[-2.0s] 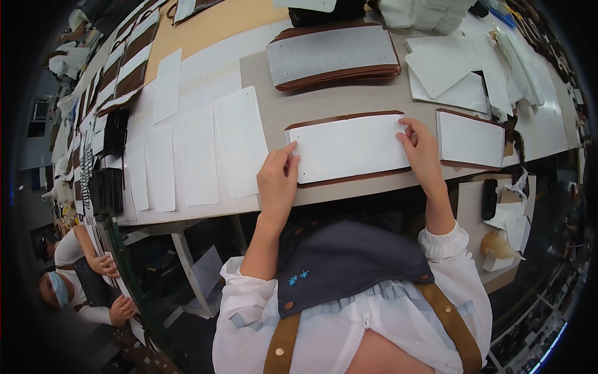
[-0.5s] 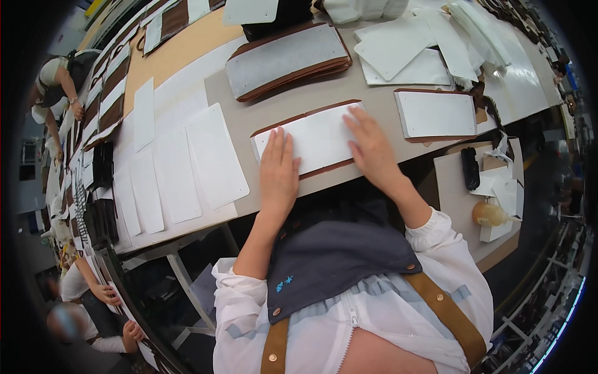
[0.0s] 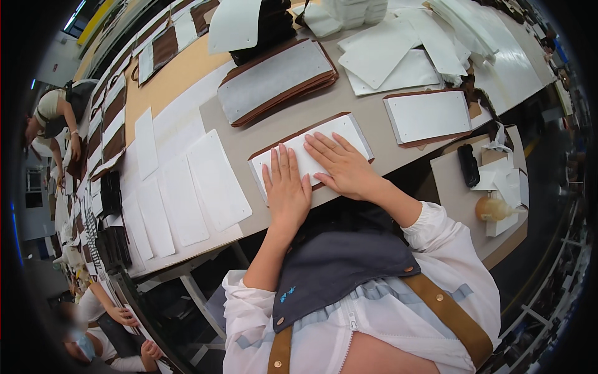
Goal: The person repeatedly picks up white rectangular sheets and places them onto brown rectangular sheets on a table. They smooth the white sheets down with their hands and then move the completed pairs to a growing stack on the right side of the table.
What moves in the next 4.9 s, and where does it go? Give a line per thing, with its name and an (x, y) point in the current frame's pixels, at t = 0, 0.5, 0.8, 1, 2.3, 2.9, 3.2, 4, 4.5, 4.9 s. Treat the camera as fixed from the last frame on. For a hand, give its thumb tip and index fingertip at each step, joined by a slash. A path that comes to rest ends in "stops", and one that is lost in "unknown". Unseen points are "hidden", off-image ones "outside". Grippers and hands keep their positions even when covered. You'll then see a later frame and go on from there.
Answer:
white rectangular sheet: (310, 156) (310, 156) (310, 156) (315, 155) (434, 115) stops
brown sheet with gray backing: (310, 157) (310, 157) (310, 157) (316, 158) (434, 117) stops
brown sheet with gray backing: (275, 79) (275, 79) (275, 79) (275, 79) (275, 79) (275, 79) (275, 78) (296, 156) (290, 160) (290, 160)
left hand: (305, 176)/(288, 151) (303, 179)/(283, 151) (296, 169)/(268, 147) (279, 149)/(266, 141) (306, 166)/(308, 164) (283, 98)/(274, 88) (284, 98)/(277, 87) (308, 180)/(303, 178) (270, 165)/(270, 152) (154, 161)/(141, 168)
right hand: (316, 175)/(308, 144) (320, 161)/(325, 121) (341, 138)/(346, 110) (388, 125)/(379, 113) (463, 100)/(465, 99) (339, 130)/(340, 114) (334, 139)/(333, 124) (352, 134)/(345, 119) (321, 176)/(316, 143) (327, 174)/(319, 145)

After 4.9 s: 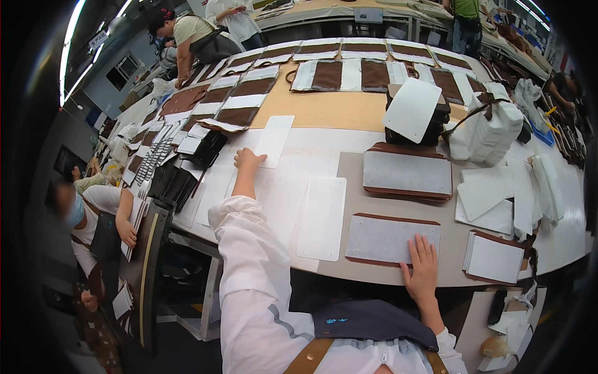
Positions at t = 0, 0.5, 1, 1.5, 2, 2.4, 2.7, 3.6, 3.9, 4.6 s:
white rectangular sheet: (274, 140) (280, 106) (392, 215) (413, 251) (407, 256) (399, 242) stops
left hand: (265, 156)/(248, 151) (267, 126)/(261, 125) (344, 211)/(348, 212) (355, 225)/(362, 223) (358, 244)/(354, 229) (351, 235)/(352, 223) stops
right hand: (403, 264)/(412, 241) (409, 263)/(416, 244) (465, 228)/(428, 218) (445, 261)/(446, 244) (438, 256)/(438, 246) (432, 242)/(438, 231) stops

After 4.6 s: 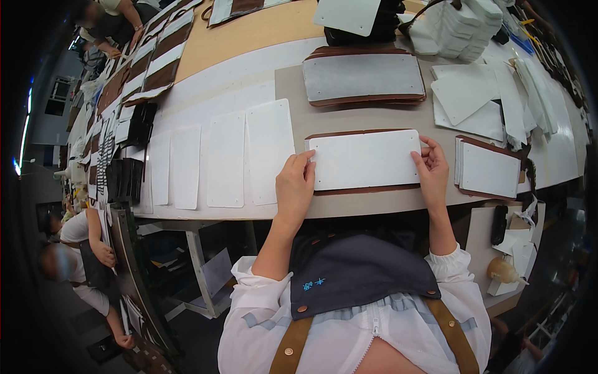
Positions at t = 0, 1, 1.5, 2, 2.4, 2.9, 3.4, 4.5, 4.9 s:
right hand: (413, 153)/(419, 137) (411, 157)/(415, 143) (412, 157)/(415, 145) (412, 157)/(414, 145) (413, 156)/(414, 143) (413, 158)/(414, 144) (415, 158)/(415, 144) (370, 168)/(391, 132) (442, 159)/(437, 139)

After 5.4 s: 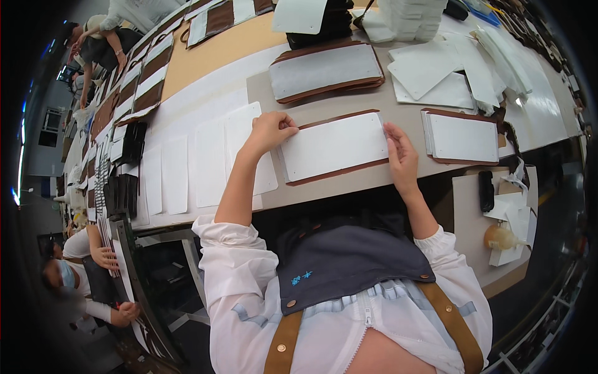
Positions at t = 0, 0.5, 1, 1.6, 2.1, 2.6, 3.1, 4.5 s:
brown sheet with gray backing: (334, 147) (344, 140) (464, 137) stops
white rectangular sheet: (334, 147) (344, 140) (465, 135) stops
brown sheet with gray backing: (325, 70) (325, 70) (325, 70) (325, 70) (326, 67) (341, 130) (337, 140) (337, 142)
white rectangular sheet: (245, 142) (245, 142) (245, 142) (245, 142) (245, 142) (245, 142) (245, 142) (210, 132)
left hand: (293, 131)/(289, 126) (289, 122)/(288, 114) (323, 155)/(325, 153) (327, 90)/(320, 71) (325, 84)/(322, 71) (332, 147)/(335, 137) (342, 172)/(341, 153) (179, 161)/(171, 160)
right hand: (390, 140)/(389, 124) (396, 135)/(393, 129) (496, 134)/(495, 130) (379, 141)/(383, 128) (373, 148)/(377, 137) (404, 141)/(407, 124) (398, 140)/(393, 131) (345, 178)/(343, 139)

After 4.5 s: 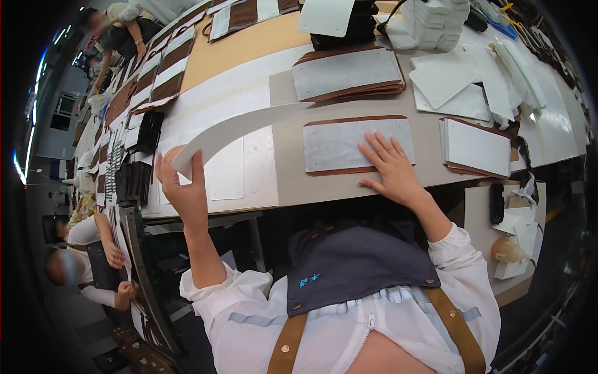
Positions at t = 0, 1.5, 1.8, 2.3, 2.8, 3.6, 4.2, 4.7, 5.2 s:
white rectangular sheet: (234, 126) (358, 139) (355, 140) (356, 140) (356, 139) (355, 140) (356, 136) (349, 126) (355, 50)
left hand: (199, 152)/(191, 151) (311, 155)/(305, 137) (308, 157)/(305, 141) (309, 158)/(308, 142) (309, 156)/(306, 142) (311, 155)/(309, 142) (299, 146)/(300, 137) (355, 157)/(353, 138) (371, 163)/(362, 134)
right hand: (361, 181)/(363, 143) (403, 142)/(408, 131) (406, 145)/(413, 128) (409, 145)/(410, 131) (409, 145)/(409, 132) (409, 145)/(409, 132) (411, 134)/(413, 123) (406, 111)/(400, 108) (443, 49)/(426, 36)

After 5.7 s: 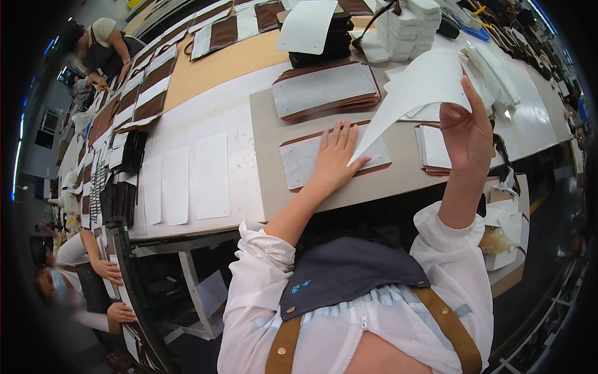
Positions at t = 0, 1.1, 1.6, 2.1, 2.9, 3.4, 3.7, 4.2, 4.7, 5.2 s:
white rectangular sheet: (414, 88) (338, 167) stops
left hand: (365, 158)/(352, 127) (289, 179)/(279, 160) (288, 178)/(291, 167) stops
right hand: (469, 84)/(456, 64) (390, 159)/(389, 139) (386, 159)/(384, 142) (386, 160)/(385, 144) (387, 160)/(386, 143) (388, 158)/(387, 144) (388, 159)/(387, 144) (387, 160)/(386, 142) (383, 162)/(380, 148) (383, 161)/(380, 147)

